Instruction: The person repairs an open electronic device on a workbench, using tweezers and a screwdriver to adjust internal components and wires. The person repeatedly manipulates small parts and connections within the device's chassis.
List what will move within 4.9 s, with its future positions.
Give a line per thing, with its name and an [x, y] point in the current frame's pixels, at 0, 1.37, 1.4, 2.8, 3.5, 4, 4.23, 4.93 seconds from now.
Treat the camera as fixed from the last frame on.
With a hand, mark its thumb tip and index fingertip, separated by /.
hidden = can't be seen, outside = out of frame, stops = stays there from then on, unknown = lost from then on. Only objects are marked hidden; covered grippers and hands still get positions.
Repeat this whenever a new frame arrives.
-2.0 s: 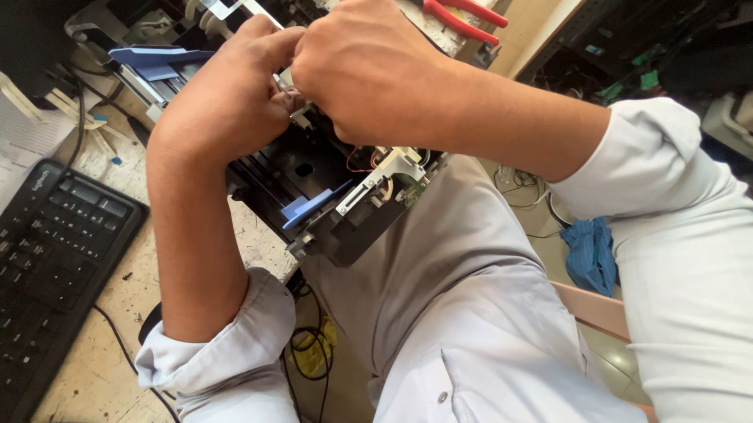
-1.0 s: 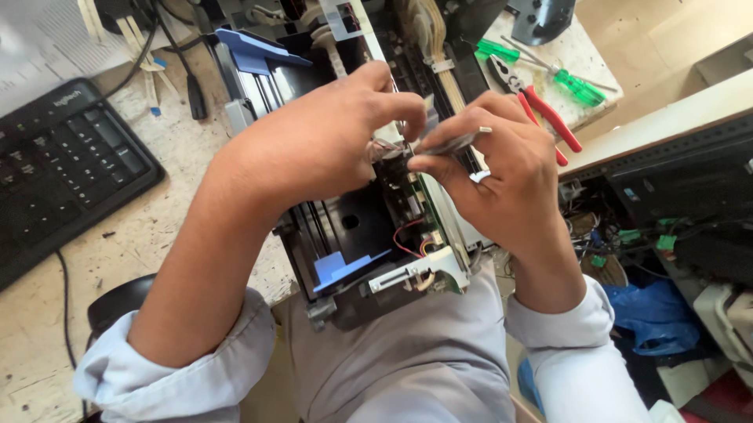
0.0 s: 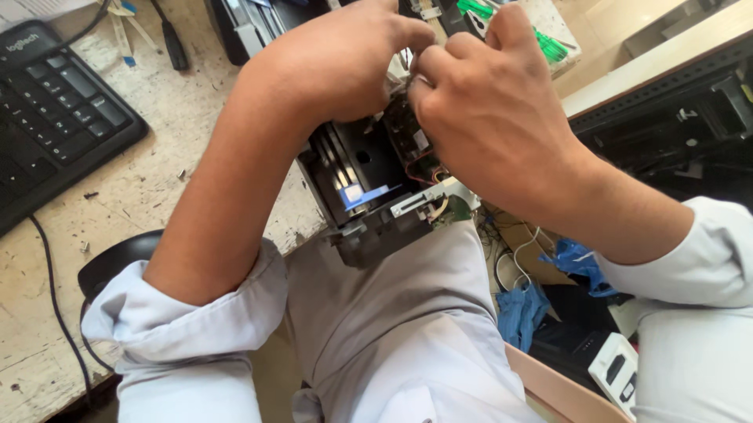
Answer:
left hand: [374, 91]/[431, 52] [378, 93]/[429, 53] [378, 93]/[428, 54] [369, 89]/[406, 57] [366, 87]/[403, 59] [372, 88]/[397, 63] [369, 87]/[392, 63] [377, 85]/[392, 67]
right hand: [440, 95]/[444, 102] [439, 131]/[447, 122] [438, 130]/[445, 122] [446, 125]/[447, 111] [448, 125]/[450, 110] [442, 131]/[440, 110] [442, 127]/[442, 109] [437, 113]/[432, 98]

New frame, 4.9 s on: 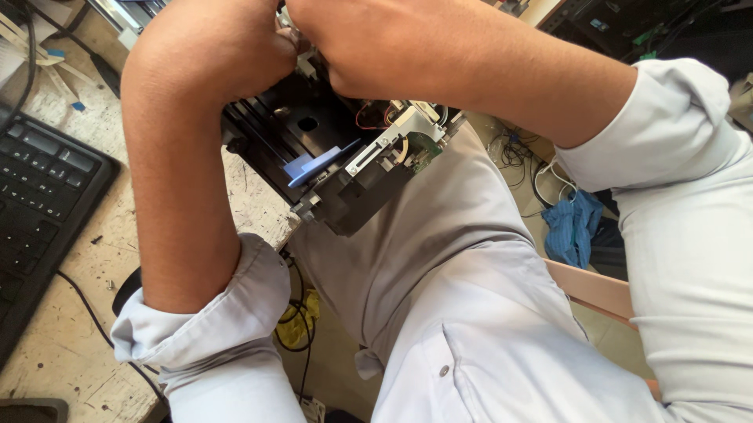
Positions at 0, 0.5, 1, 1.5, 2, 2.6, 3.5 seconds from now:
bundle of thin wires with white ribbon cable: [291, 33] [290, 33] [295, 33] [306, 34] stops
left hand: [280, 46]/[290, 19] [284, 48]/[301, 13] [300, 42]/[305, 8] [273, 46]/[280, 17] [276, 44]/[291, 3] stops
right hand: [344, 54]/[333, 37] [344, 44]/[331, 21] unknown

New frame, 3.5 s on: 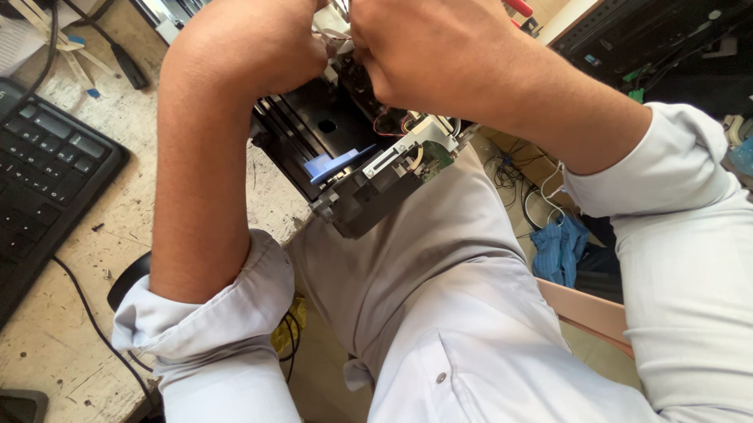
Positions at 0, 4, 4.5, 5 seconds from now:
metal tweezers: hidden hidden outside [511, 8]
bundle of thin wires with white ribbon cable: [333, 36] [342, 29] [345, 67] [361, 72]
left hand: [306, 49]/[329, 9] [316, 48]/[336, 19] [342, 87]/[372, 59] [359, 89]/[392, 65]

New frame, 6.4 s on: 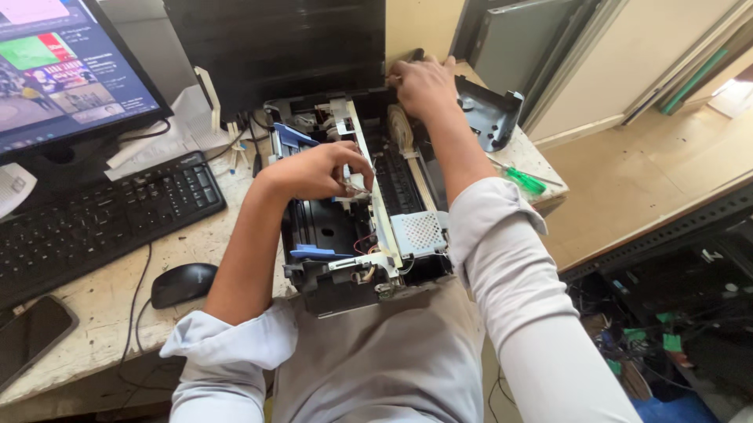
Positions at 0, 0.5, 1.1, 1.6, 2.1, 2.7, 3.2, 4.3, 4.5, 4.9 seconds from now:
right hand: [392, 61]/[391, 53] [390, 71]/[392, 72] [393, 72]/[395, 73] [393, 73]/[395, 74] [391, 75]/[394, 75] stops

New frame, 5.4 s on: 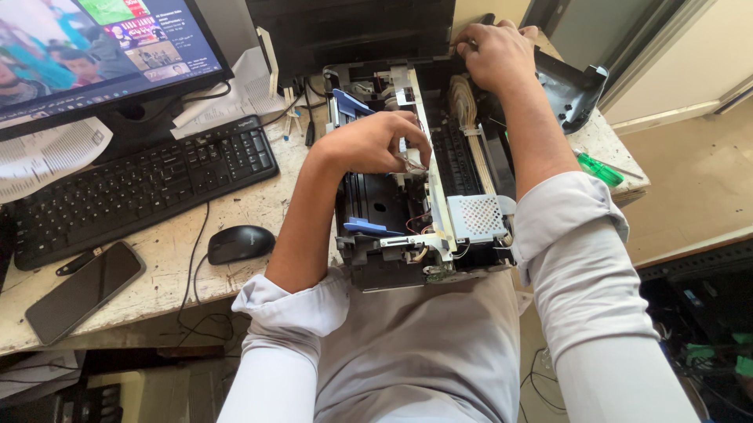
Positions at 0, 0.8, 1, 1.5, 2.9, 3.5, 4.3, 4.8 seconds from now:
right hand: [458, 48]/[460, 45] [458, 49]/[459, 47] [458, 50]/[460, 46] [457, 49]/[459, 47] [456, 51]/[458, 49] [453, 50]/[457, 48] [446, 56]/[454, 47] [447, 60]/[455, 48]

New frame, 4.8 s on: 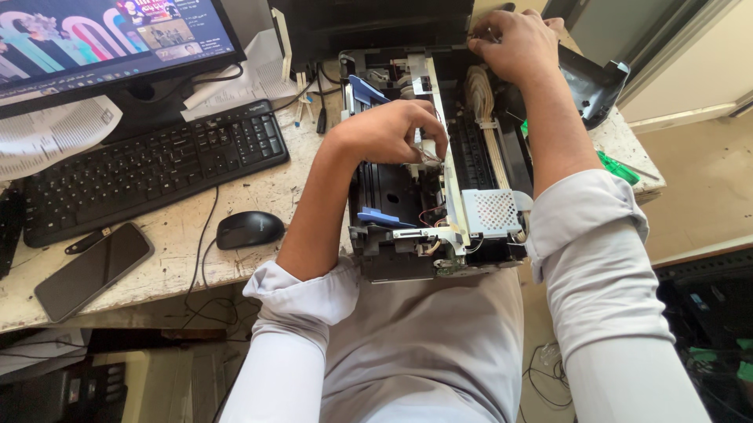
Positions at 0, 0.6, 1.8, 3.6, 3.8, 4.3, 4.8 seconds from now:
bundle of thin wires with white ribbon cable: [429, 154] [429, 154] [429, 155] [426, 151] [423, 149] [413, 155] [406, 170]
left hand: [425, 168]/[440, 157] [427, 169]/[442, 158] [423, 170]/[441, 159] [408, 160]/[442, 155] [406, 158]/[439, 152] [425, 169]/[428, 155] [430, 159]/[437, 152]
right hand: [472, 47]/[481, 35] [471, 47]/[480, 33] [470, 50]/[481, 37] [490, 61]/[507, 43] [471, 67]/[490, 50] [458, 119]/[501, 108] [443, 120]/[470, 113]

